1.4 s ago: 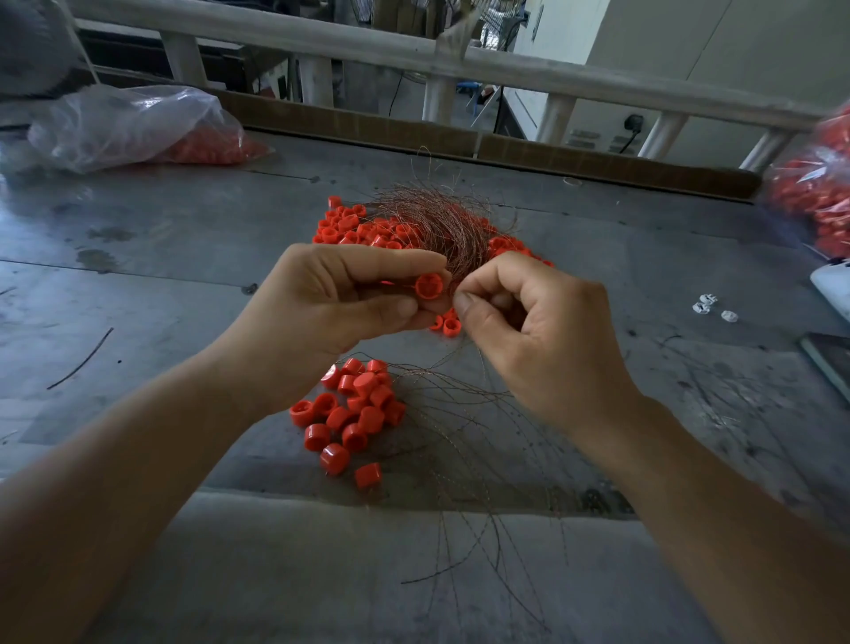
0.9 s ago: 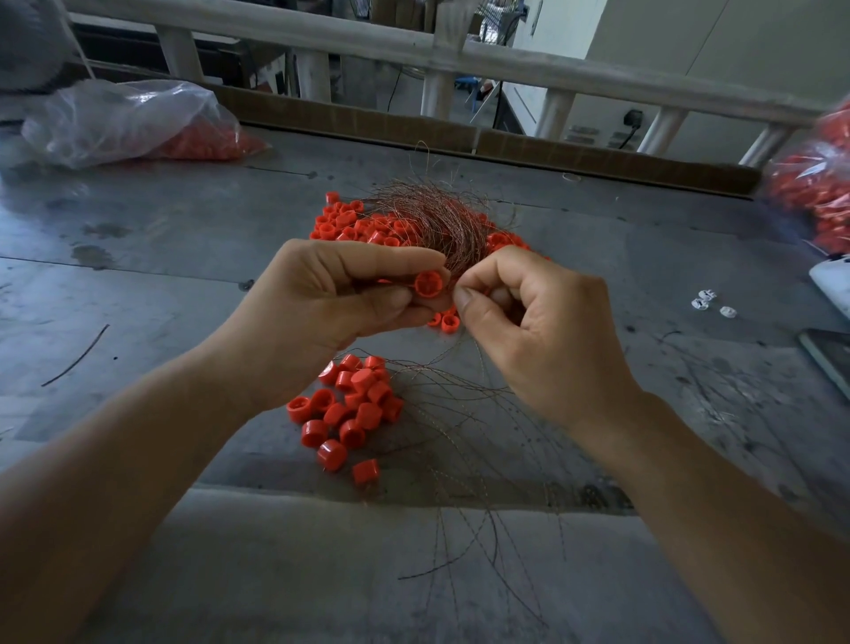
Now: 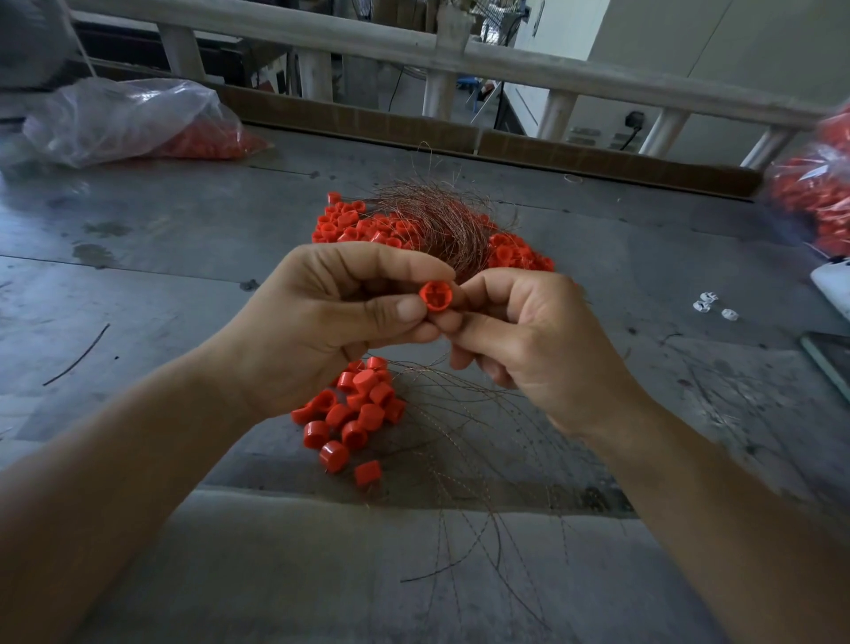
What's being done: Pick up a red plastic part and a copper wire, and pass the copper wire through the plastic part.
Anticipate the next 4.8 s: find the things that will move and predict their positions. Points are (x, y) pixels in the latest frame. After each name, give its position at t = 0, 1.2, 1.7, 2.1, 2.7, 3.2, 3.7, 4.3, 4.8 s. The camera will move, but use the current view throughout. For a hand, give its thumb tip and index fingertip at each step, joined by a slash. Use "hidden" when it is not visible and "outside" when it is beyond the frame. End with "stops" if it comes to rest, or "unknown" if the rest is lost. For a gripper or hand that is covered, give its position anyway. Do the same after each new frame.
red plastic cap: (436, 295) (425, 283) (427, 292) (425, 294) (424, 298) (425, 307) (433, 318) stops
thin copper wire: (448, 353) (511, 338) (511, 338) (507, 334) (471, 365) (455, 372) (455, 380) (457, 383) (461, 386)
small red plastic insert: hidden (534, 274) (488, 287) (480, 280) (454, 290) (437, 307) (440, 318) (441, 318) (439, 326)
left hand: (416, 317)/(457, 285) (406, 306)/(445, 279) (410, 314)/(449, 288) (409, 315)/(447, 288) (414, 319)/(453, 285) (421, 325)/(444, 291) (426, 334)/(459, 310) (430, 331)/(467, 309) (430, 342)/(463, 288)
right hand: (428, 318)/(433, 322) (539, 257)/(516, 263) (483, 280)/(465, 282) (471, 282)/(460, 271) (440, 307)/(440, 276) (424, 327)/(425, 294) (424, 337)/(425, 304) (428, 327)/(431, 294) (418, 348)/(404, 282)

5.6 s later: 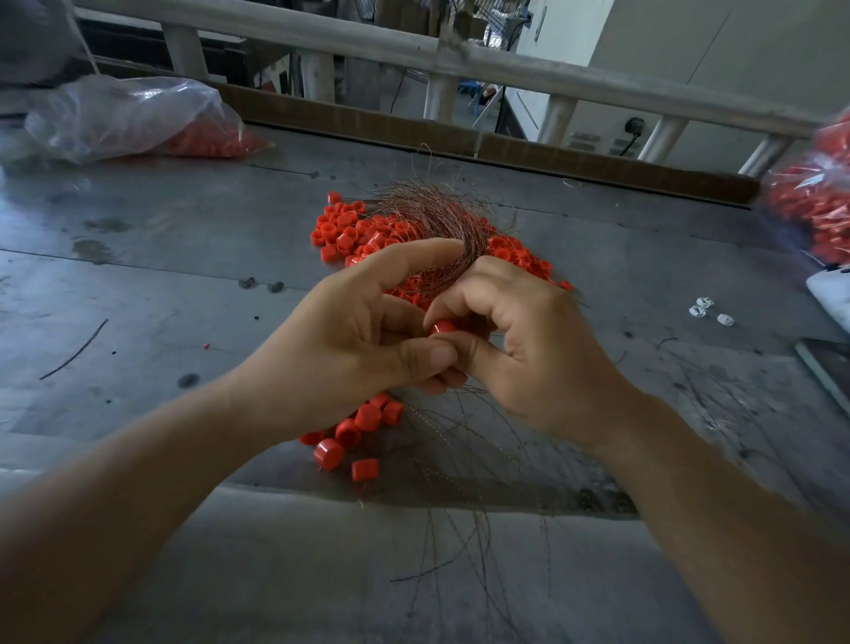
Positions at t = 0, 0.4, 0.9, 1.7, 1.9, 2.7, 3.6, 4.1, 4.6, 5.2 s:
red plastic cap: (444, 328) (410, 292) (380, 336) (347, 385) stops
thin copper wire: (454, 380) (454, 376) (441, 305) (423, 372) (427, 367) stops
red plastic cap: hidden hidden hidden (332, 286) (332, 286) (369, 289) hidden hidden (399, 303) hidden
left hand: (456, 360)/(467, 250) (407, 281)/(435, 223) (381, 287)/(401, 247) (327, 286)/(331, 251) (339, 287)/(338, 251) (398, 296)/(407, 282) (412, 313)/(420, 295) (405, 304)/(416, 285) (420, 313)/(436, 293) (445, 328)/(464, 304)
right hand: (429, 335)/(423, 328) (420, 328)/(407, 292) (443, 306)/(440, 309) (414, 364)/(420, 368) (423, 348)/(431, 354) (456, 305)/(457, 272) (428, 310)/(435, 255) (431, 310)/(456, 263) (444, 273)/(449, 244) (455, 272)/(428, 242)

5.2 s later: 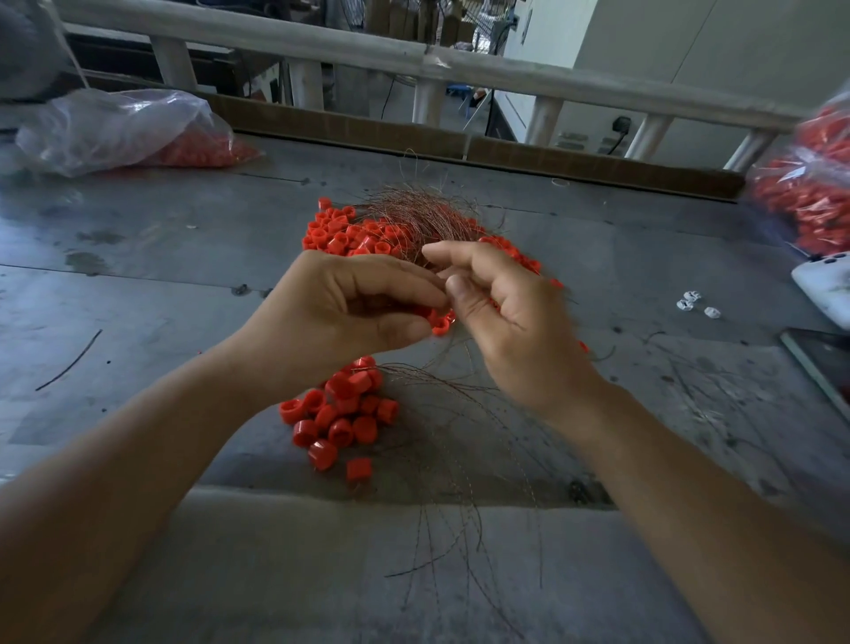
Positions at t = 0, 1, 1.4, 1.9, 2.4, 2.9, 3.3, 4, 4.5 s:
red plastic cap: hidden (401, 288) (408, 285) (417, 285) (423, 285) (419, 285) (420, 291) (407, 283) (408, 287)
thin copper wire: (446, 285) (461, 275) (452, 292) (445, 332) (448, 335) (448, 337) (447, 339) (493, 336) (483, 341)
left hand: (435, 330)/(454, 306) (414, 321)/(418, 274) (413, 314)/(437, 267) (413, 314)/(435, 276) (403, 308)/(445, 268) (404, 304)/(441, 267) (405, 309)/(439, 279) (391, 307)/(425, 280) (392, 307)/(426, 280)
right hand: (445, 275)/(417, 246) (465, 253)/(465, 272) (446, 273)/(453, 288) (431, 290)/(439, 305) (437, 287)/(446, 305) (441, 287)/(445, 305) (432, 301)/(432, 314) (534, 258)/(529, 264) (488, 310)/(491, 299)

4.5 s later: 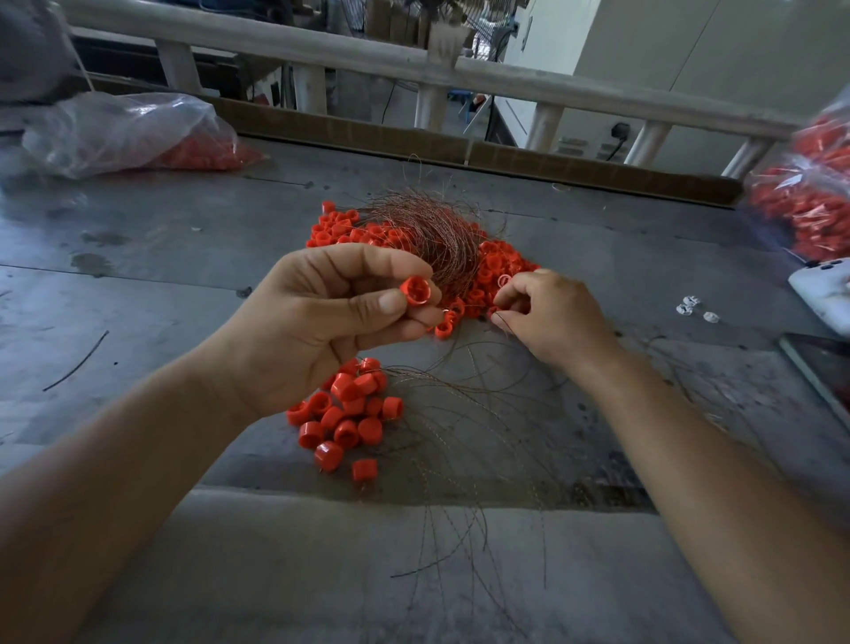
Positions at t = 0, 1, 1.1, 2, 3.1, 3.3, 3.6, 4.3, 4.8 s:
red plastic cap: (416, 289) (414, 296) (415, 296) (413, 303) (421, 318) (422, 324) (430, 321) hidden hidden
thin copper wire: (489, 343) (497, 340) (497, 340) (450, 364) (450, 376) (450, 382) (449, 365) (447, 326) (445, 299)
small red plastic insert: (494, 312) (473, 270) (470, 269) (418, 302) (421, 317) (421, 325) hidden hidden hidden
left hand: (400, 309)/(433, 283) (399, 314)/(436, 291) (399, 315)/(438, 291) (408, 319)/(426, 296) (411, 332)/(447, 313) (411, 338)/(445, 298) (455, 341)/(455, 271) (434, 308)/(444, 248) (400, 315)/(404, 256)
right hand: (490, 313)/(494, 302) (481, 284)/(481, 269) (481, 279)/(475, 269) (425, 312)/(416, 281) (412, 325)/(416, 299) (407, 336)/(391, 286) (413, 322)/(410, 319) (398, 338)/(402, 280) (442, 297)/(441, 310)

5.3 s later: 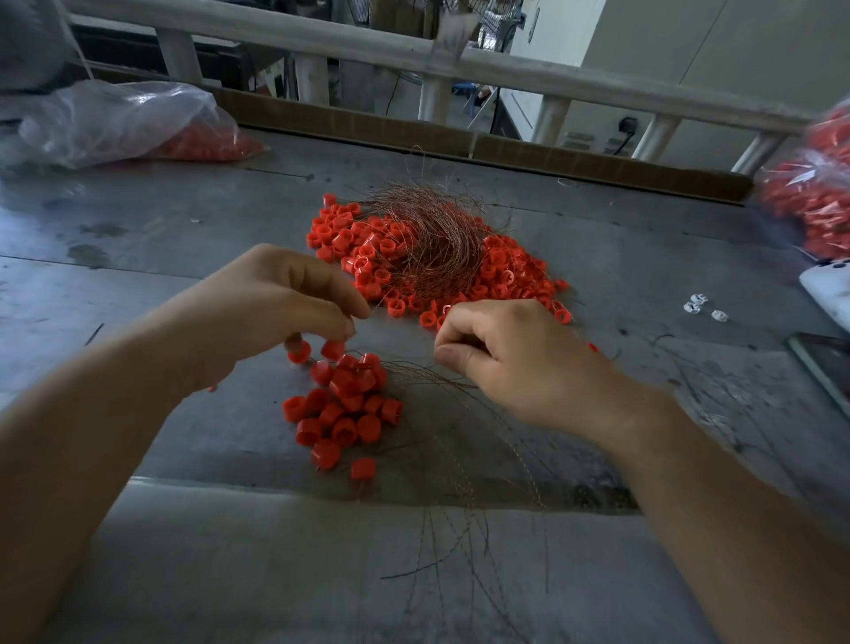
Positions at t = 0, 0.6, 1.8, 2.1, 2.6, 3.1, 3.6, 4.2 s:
red plastic cap: (333, 349) (355, 342) stops
thin copper wire: (432, 361) (455, 322) (457, 341) (457, 341) hidden hidden hidden hidden
red plastic cap: hidden hidden hidden hidden (437, 314) (401, 288) (417, 293) (421, 294)
thin copper wire: hidden hidden hidden (469, 288) (449, 283) (503, 233) (452, 285) (447, 296)
left hand: (345, 331)/(369, 323) (342, 294)/(350, 263) (378, 281)/(389, 263) (413, 279)/(419, 231) (461, 321)/(484, 300) (410, 311)/(426, 272) (427, 326)/(434, 275) (429, 322)/(443, 278)
right hand: (423, 348)/(431, 360) (447, 311)/(464, 328) (472, 287)/(483, 306) (469, 284)/(469, 285) (453, 287)/(441, 271) (619, 160)/(618, 142) (461, 282)/(446, 270) (453, 292)/(444, 285)

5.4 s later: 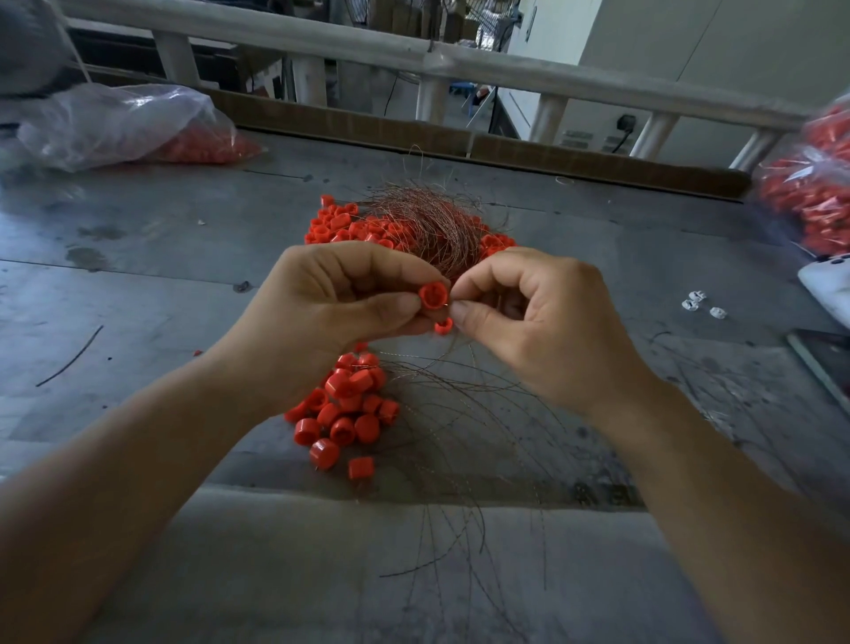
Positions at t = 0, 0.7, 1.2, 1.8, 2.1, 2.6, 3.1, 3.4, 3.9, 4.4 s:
red plastic cap: (433, 295) (427, 297) (431, 305) (427, 307) (430, 310) (428, 309) (423, 307) stops
thin copper wire: (450, 319) (448, 327) (451, 348) (490, 340) (491, 340) (502, 341) (471, 356) (466, 360) (492, 338) (457, 361)
small red plastic insert: hidden hidden hidden (509, 305) (506, 302) (539, 249) (447, 292) (434, 305) (552, 202) (432, 302)
left hand: (429, 315)/(448, 292) (411, 322)/(447, 292) (417, 328)/(448, 302) (410, 330)/(443, 304) (413, 332)/(446, 306) (415, 327)/(447, 305) (411, 328)/(447, 307) (409, 326)/(435, 306) (408, 324)/(430, 299) (407, 327)/(438, 307)
right hand: (443, 307)/(444, 310) (452, 306)/(465, 283) (438, 315)/(461, 290) (506, 293)/(506, 293) (498, 298)/(505, 296) (530, 252)/(523, 240) (436, 311)/(434, 273) (425, 325)/(416, 291) (534, 215)/(549, 179) (422, 319)/(416, 291)

